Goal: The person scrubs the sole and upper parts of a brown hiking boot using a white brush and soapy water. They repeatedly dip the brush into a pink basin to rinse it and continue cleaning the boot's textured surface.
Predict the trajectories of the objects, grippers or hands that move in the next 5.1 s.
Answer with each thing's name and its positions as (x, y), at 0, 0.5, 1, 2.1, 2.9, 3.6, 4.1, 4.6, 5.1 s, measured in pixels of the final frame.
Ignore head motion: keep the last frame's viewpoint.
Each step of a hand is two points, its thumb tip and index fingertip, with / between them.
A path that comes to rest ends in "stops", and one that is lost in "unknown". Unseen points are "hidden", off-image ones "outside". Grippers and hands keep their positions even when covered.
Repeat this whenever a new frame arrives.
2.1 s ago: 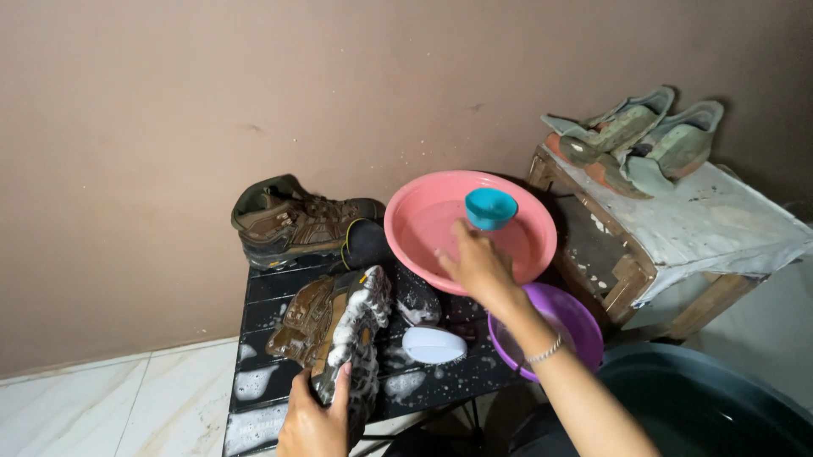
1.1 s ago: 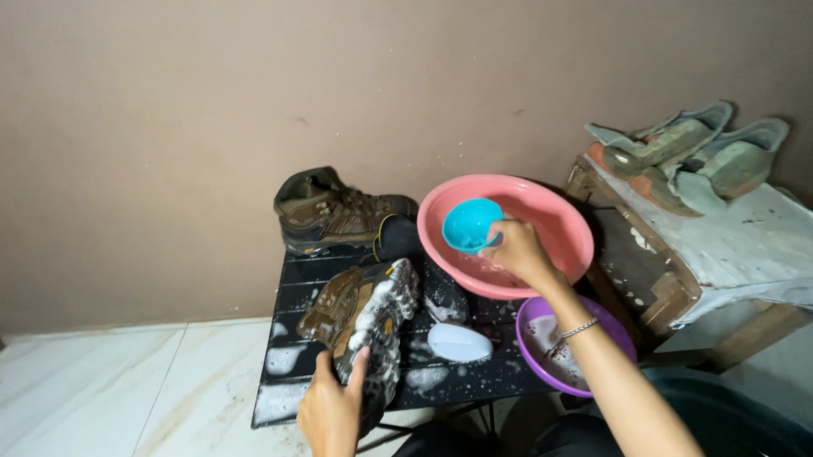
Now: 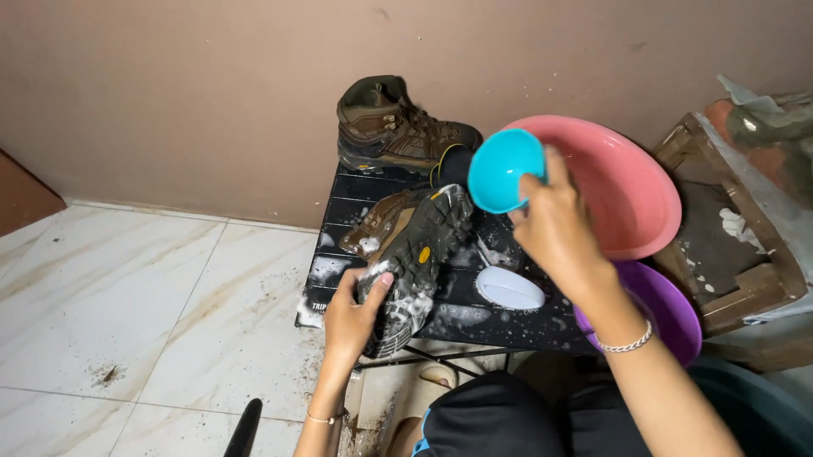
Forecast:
brown hiking boot: (406, 260) (408, 256) (411, 254) (410, 255) (411, 244) (409, 252) (409, 251) (391, 272) (398, 280)
small teal bowl: (506, 171) (549, 207) (573, 189) stops
white scrub brush: (509, 288) (509, 288) (511, 270) (489, 286) (439, 272) (445, 286) (433, 271) (494, 267) (504, 254)
left hand: (393, 277)/(379, 277) (392, 276)/(376, 282) (389, 278)/(375, 285) (396, 276)/(376, 286) (399, 276)/(379, 286) (397, 278)/(378, 287) (390, 277)/(377, 281) (332, 298)/(344, 292) (339, 302)/(349, 297)
right hand: (520, 217)/(524, 194) (546, 223)/(554, 212) (498, 298)/(500, 277) (487, 304)/(493, 281) (426, 300)/(434, 292) (441, 301)/(454, 306) (413, 292)/(421, 294) (480, 282)/(484, 277) (493, 268)/(501, 257)

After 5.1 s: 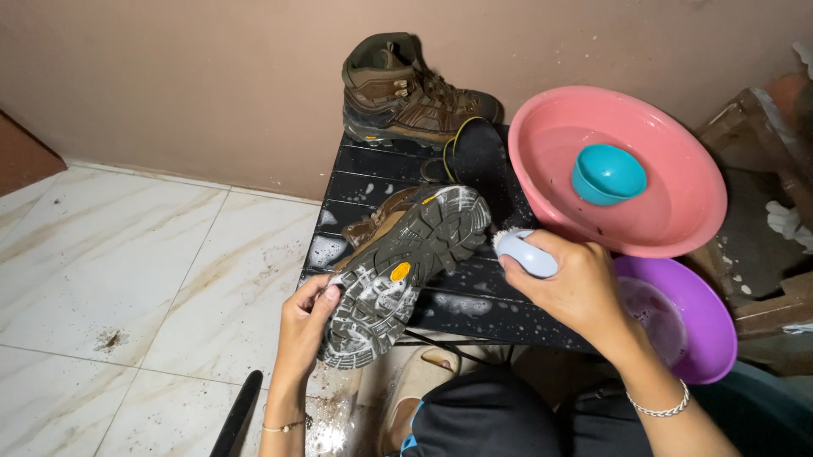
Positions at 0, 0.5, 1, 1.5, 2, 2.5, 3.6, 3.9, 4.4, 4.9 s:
white scrub brush: (525, 253) (513, 241) (508, 245) (510, 270) (495, 253) stops
thin metal pick: hidden hidden hidden hidden hidden (470, 257) (455, 250) (460, 248) (454, 247) (467, 255)
left hand: (335, 289)/(347, 283) (340, 287)/(352, 283) (338, 281)/(351, 280) (332, 270)/(342, 272) (327, 269)/(340, 273) (331, 269)/(343, 271) (342, 272)/(350, 267) stops
right hand: (507, 261)/(517, 249) (495, 251)/(502, 239) (491, 256)/(501, 257) (483, 263)/(489, 248) (538, 297)/(544, 288) (485, 269)/(478, 268) (469, 267)/(463, 265) (473, 258)/(474, 268) (468, 257)/(466, 263) (483, 264)/(481, 272)

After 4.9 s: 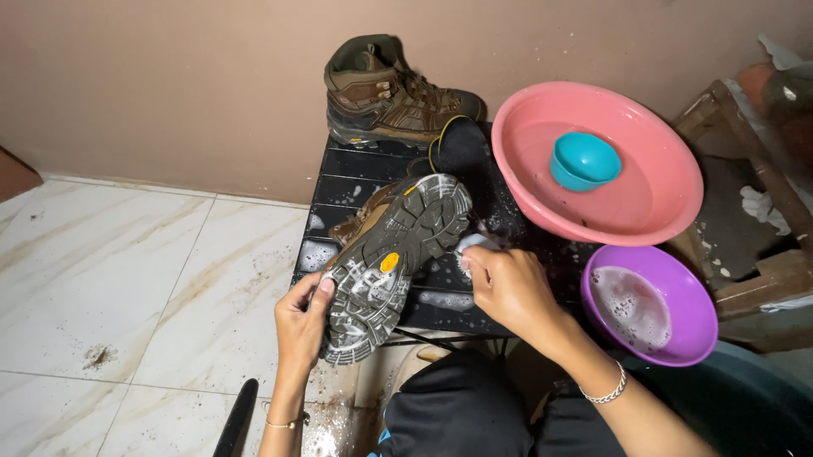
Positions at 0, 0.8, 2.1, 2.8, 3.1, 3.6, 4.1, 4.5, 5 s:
thin metal pick: (456, 254) (447, 248) (437, 254) (435, 252) (429, 256) (425, 256) stops
left hand: (329, 279)/(338, 275) (329, 278)/(340, 274) (342, 282)/(346, 278) (344, 287)/(348, 283) (343, 287)/(347, 284) (346, 287)/(348, 284) stops
right hand: (472, 262)/(470, 270) (457, 259)/(454, 254) (444, 262)/(446, 264) (447, 265)/(446, 272) (448, 266)/(442, 279) (443, 265)/(434, 272) (443, 265)/(435, 270) (439, 263)/(430, 268) (431, 256)/(424, 266)

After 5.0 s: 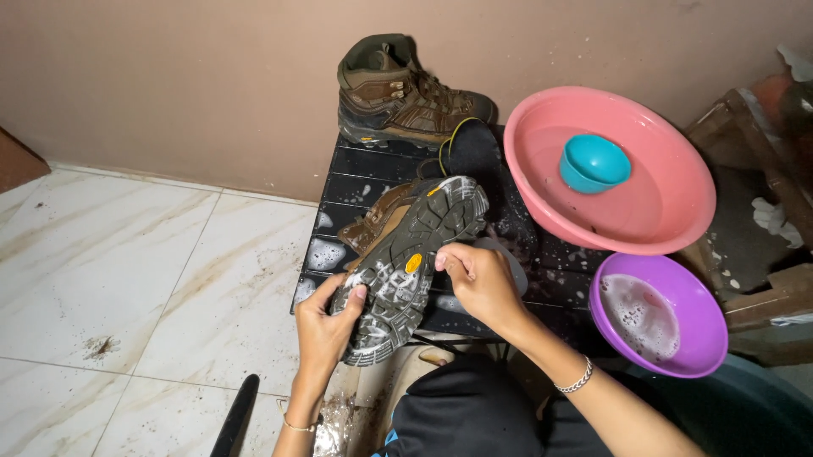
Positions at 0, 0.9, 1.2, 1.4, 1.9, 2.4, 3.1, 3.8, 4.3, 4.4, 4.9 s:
thin metal pick: (434, 255) (438, 259) (463, 246) (468, 244) (458, 246) (460, 244) (469, 228) (465, 230) stops
left hand: (362, 287)/(359, 279) (354, 286)/(353, 278) (352, 286)/(354, 285) stops
right hand: (443, 258)/(435, 267) (457, 260)/(451, 271) (485, 259)/(482, 260) (486, 254)/(488, 260) (481, 260)/(471, 261) (481, 257)/(472, 256) (494, 244)/(481, 241) (491, 245)/(476, 242) (494, 245)/(479, 242) (491, 252)/(478, 242) (499, 255)/(483, 252)

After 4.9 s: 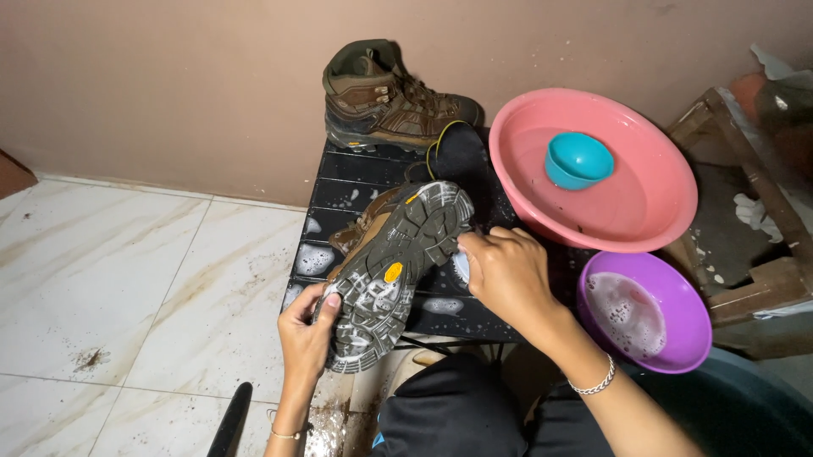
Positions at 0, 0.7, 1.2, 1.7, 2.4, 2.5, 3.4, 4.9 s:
thin metal pick: (452, 239) (452, 233) (446, 241) (449, 250) (448, 247) (447, 247) (446, 250) (439, 248)
right hand: (485, 258)/(469, 255) (475, 244)/(464, 247) (470, 252)/(460, 255) (475, 260)/(464, 261) (473, 259)/(461, 260) (471, 262)/(461, 262) (469, 260)/(463, 269) (458, 257)/(448, 255)

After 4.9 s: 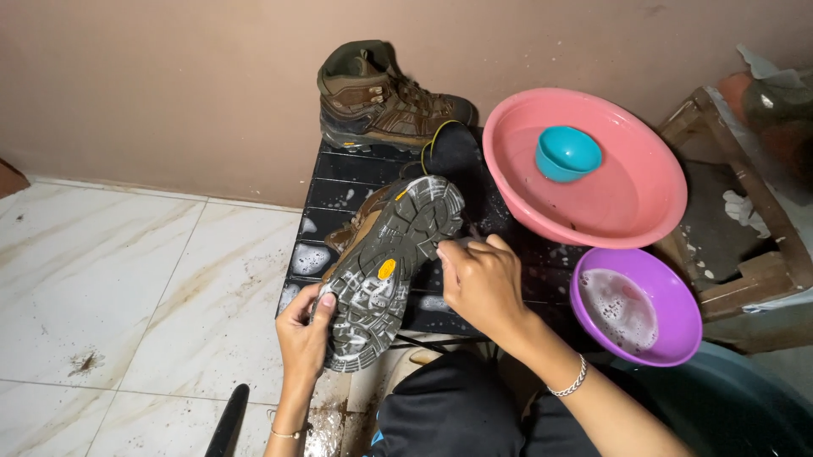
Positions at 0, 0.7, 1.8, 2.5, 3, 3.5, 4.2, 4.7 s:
brown hiking boot: (387, 265) (376, 265) (393, 273) (404, 277) (409, 269) (421, 265) (417, 267) (413, 266)
white scrub brush: (453, 262) (453, 262) (455, 256) (484, 217) (497, 225) (505, 214) (476, 249) (474, 262)
thin metal pick: (433, 246) hidden hidden hidden (522, 286) stops
left hand: (330, 295)/(335, 287) (308, 285)/(323, 286) (340, 298)/(341, 290) (386, 314)/(362, 295) (413, 316)/(373, 302) (442, 334)/(393, 308) stops
right hand: (453, 255)/(443, 254) (524, 277)/(526, 273) (435, 266)/(456, 246) (465, 216)/(486, 205) (478, 227)/(496, 215) (490, 216)/(513, 213) (455, 247)/(479, 250) (451, 259)/(461, 253)

